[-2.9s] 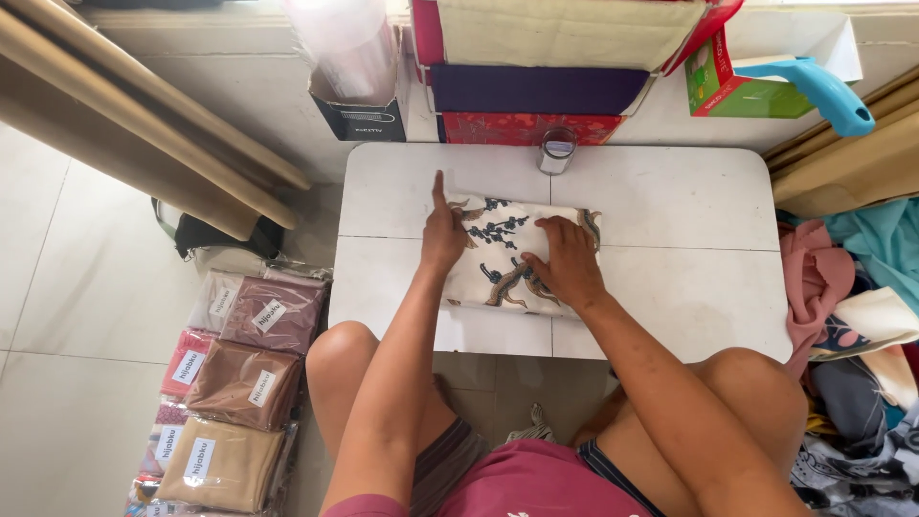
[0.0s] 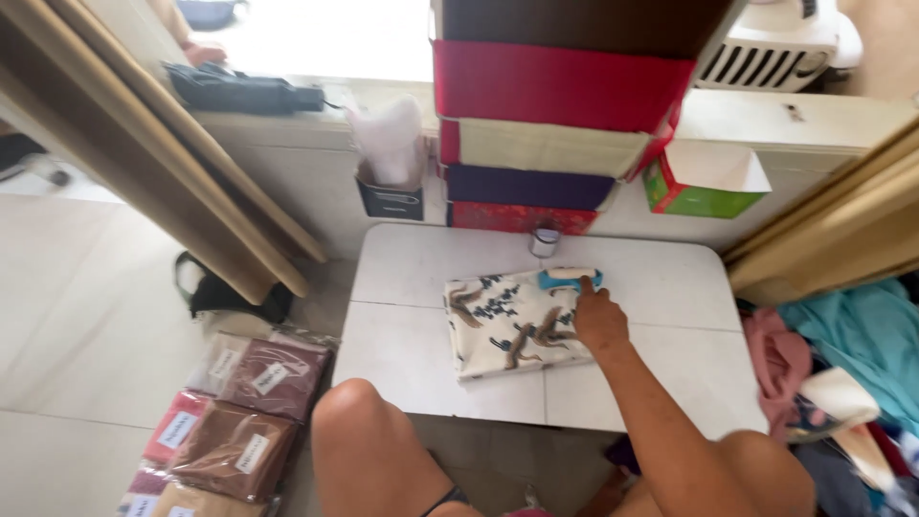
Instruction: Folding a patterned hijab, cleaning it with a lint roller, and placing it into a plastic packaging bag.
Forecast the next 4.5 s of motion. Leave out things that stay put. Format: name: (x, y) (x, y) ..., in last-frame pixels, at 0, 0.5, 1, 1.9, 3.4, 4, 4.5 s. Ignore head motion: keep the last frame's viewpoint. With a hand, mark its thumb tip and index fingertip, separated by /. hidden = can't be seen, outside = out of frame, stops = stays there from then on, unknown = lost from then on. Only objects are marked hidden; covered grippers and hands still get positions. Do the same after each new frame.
blue lint roller: (574, 281) (564, 310) (591, 346) (566, 338) (494, 349) (462, 340) (467, 383)
right hand: (584, 305)/(588, 284) (572, 327)/(573, 304) (601, 363)/(597, 346) (593, 343)/(569, 329) (503, 374)/(502, 352) (463, 361)/(468, 342) (468, 402)/(475, 379)

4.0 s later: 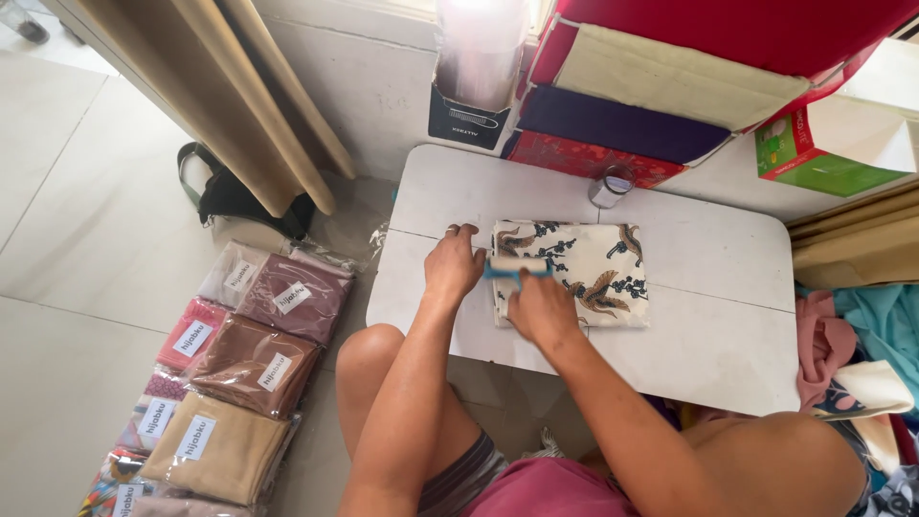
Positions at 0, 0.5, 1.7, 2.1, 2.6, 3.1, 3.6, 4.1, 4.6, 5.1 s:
blue lint roller: (520, 273) (519, 318) (552, 225) (556, 225) (568, 228) (668, 241) (647, 230) (670, 311) (616, 303) (623, 314)
left hand: (480, 252)/(473, 232) (480, 237)/(468, 207) (497, 285)/(493, 233) (490, 253)/(495, 213) (492, 260)/(501, 235) (497, 264)/(503, 234) (517, 310)/(517, 234) (512, 312)/(507, 234) (507, 316)/(504, 235) (510, 306)/(498, 238)
right hand: (521, 295)/(524, 276) (522, 338)/(527, 315) (578, 225)/(552, 212) (581, 225)/(558, 215) (604, 236)/(580, 220) (690, 260)/(679, 238) (662, 247)/(660, 233) (687, 326)/(680, 309) (651, 316)/(625, 295) (657, 330)/(635, 309)

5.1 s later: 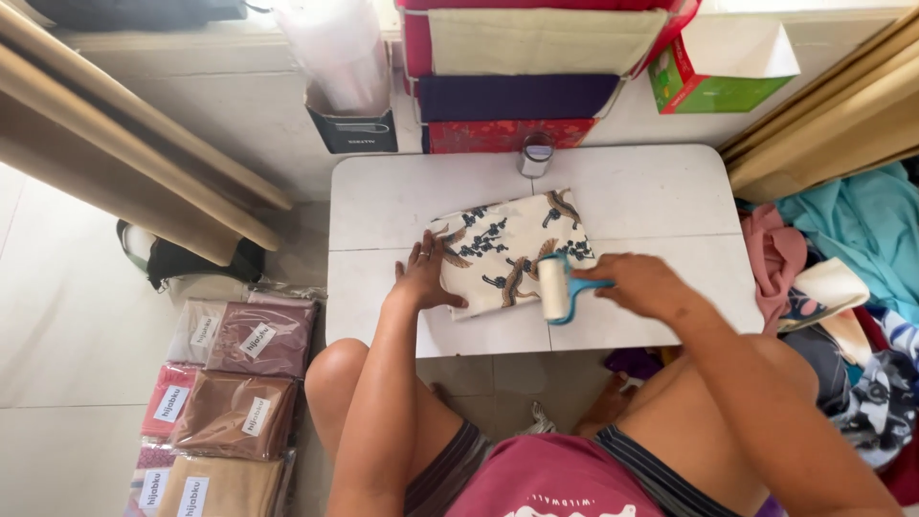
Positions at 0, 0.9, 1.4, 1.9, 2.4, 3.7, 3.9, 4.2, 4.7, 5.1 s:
cream patterned hijab: (511, 251) (511, 251) (511, 251) (511, 251) (511, 251) (511, 251) (514, 263) (508, 282) (563, 217) (530, 289)
blue lint roller: (567, 287) (446, 268) (429, 233) (459, 220) (571, 199) (746, 77) stops
left hand: (462, 305)/(438, 241) (406, 233)/(394, 216) (404, 229)/(392, 210) (438, 255)/(438, 215) (443, 267)/(444, 223) (454, 241)/(449, 199) (457, 236)/(458, 200) (444, 264)/(452, 236) (476, 243)/(481, 232) (487, 314)/(481, 301)
right hand: (602, 296)/(578, 279) (446, 292)/(456, 272) (437, 268)/(437, 245) (495, 214)/(473, 208) (605, 195)/(579, 190) (543, 218)/(533, 191) (549, 223)/(536, 192) (547, 235)/(538, 218) (633, 232)/(628, 210) (600, 300)/(593, 274)

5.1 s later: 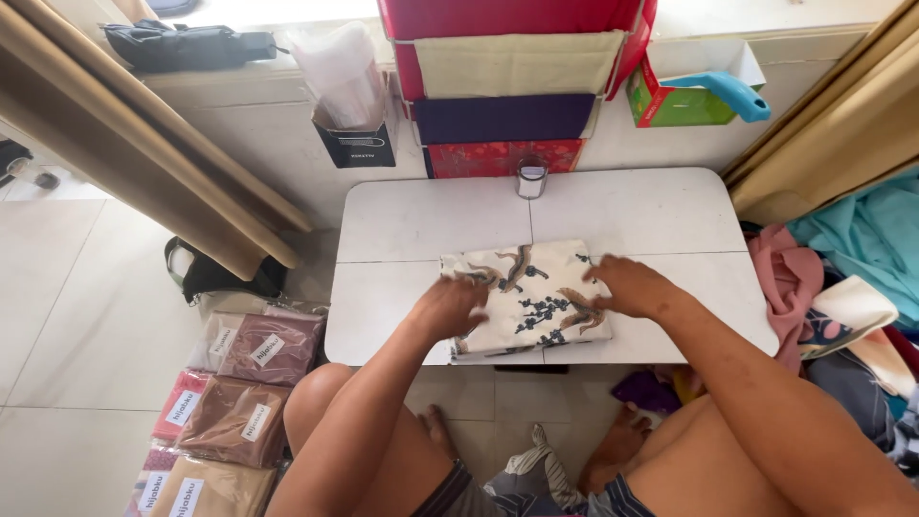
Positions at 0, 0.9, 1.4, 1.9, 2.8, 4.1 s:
blue lint roller: (712, 86) (688, 94) (603, 117) (536, 258) (468, 275) (573, 252)
left hand: (481, 319)/(476, 306) (432, 277)/(448, 251) (458, 305)/(471, 282) (451, 321)/(449, 281) (427, 293)/(419, 279) (451, 326)/(444, 278)
right hand: (593, 308)/(588, 283) (691, 104)/(744, 51) (637, 156)/(642, 114) (569, 254)/(544, 246) (502, 269)/(475, 260) (607, 250)/(578, 236)

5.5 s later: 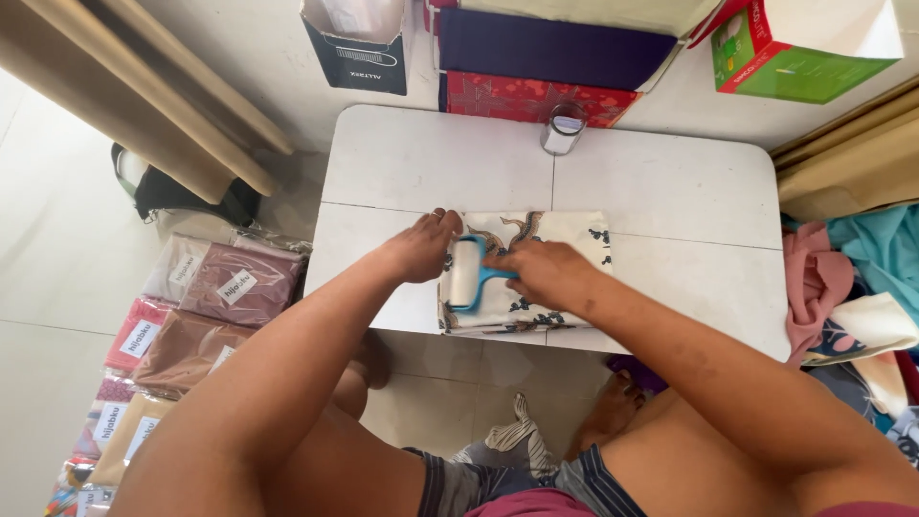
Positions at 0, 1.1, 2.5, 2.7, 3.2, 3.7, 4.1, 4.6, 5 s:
blue lint roller: (477, 273) (538, 296) (612, 280) (562, 284) (485, 308) (456, 320) (449, 268) (460, 315) (536, 316)
left hand: (439, 259)/(452, 231) (454, 313)/(458, 250) (447, 309)/(454, 249) (437, 285)/(451, 254) (426, 261)/(448, 257) (432, 235)/(445, 228) (445, 205)/(449, 193) (439, 219)/(446, 207) (441, 304)/(455, 241)
right hand: (515, 279)/(489, 262) (570, 302)/(553, 287) (646, 288)/(629, 270) (587, 291)/(571, 274) (508, 313)/(494, 298) (480, 350)/(471, 314) (444, 303)/(458, 275) (464, 355)/(475, 320) (591, 315)/(556, 306)

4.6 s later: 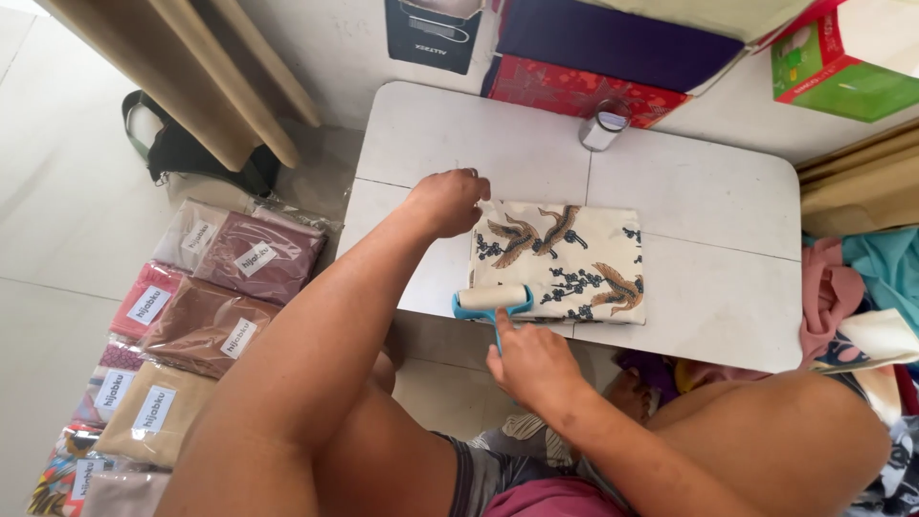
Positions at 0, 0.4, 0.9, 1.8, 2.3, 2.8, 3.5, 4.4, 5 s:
cream patterned hijab: (557, 263) (557, 263) (557, 263) (557, 263) (557, 263) (557, 263) (562, 261) (597, 254) (566, 252)
blue lint roller: (494, 306) (567, 311) (634, 293) (569, 282) (655, 292) outside (888, 78) stops
left hand: (473, 211)/(480, 199) (469, 295)/(485, 234) (479, 279)/(480, 266) (474, 295)/(482, 250) (470, 297)/(479, 248) (459, 296)/(475, 239) (592, 225)/(553, 178) (600, 211)/(591, 191) (523, 216)/(515, 209)
right hand: (499, 345)/(508, 312) (624, 312)/(589, 302) (668, 309)/(660, 290) (617, 296)/(592, 283) (702, 301)/(674, 286) outside (623, 245)/(650, 245) (634, 235)/(641, 220) (537, 246)/(544, 225)

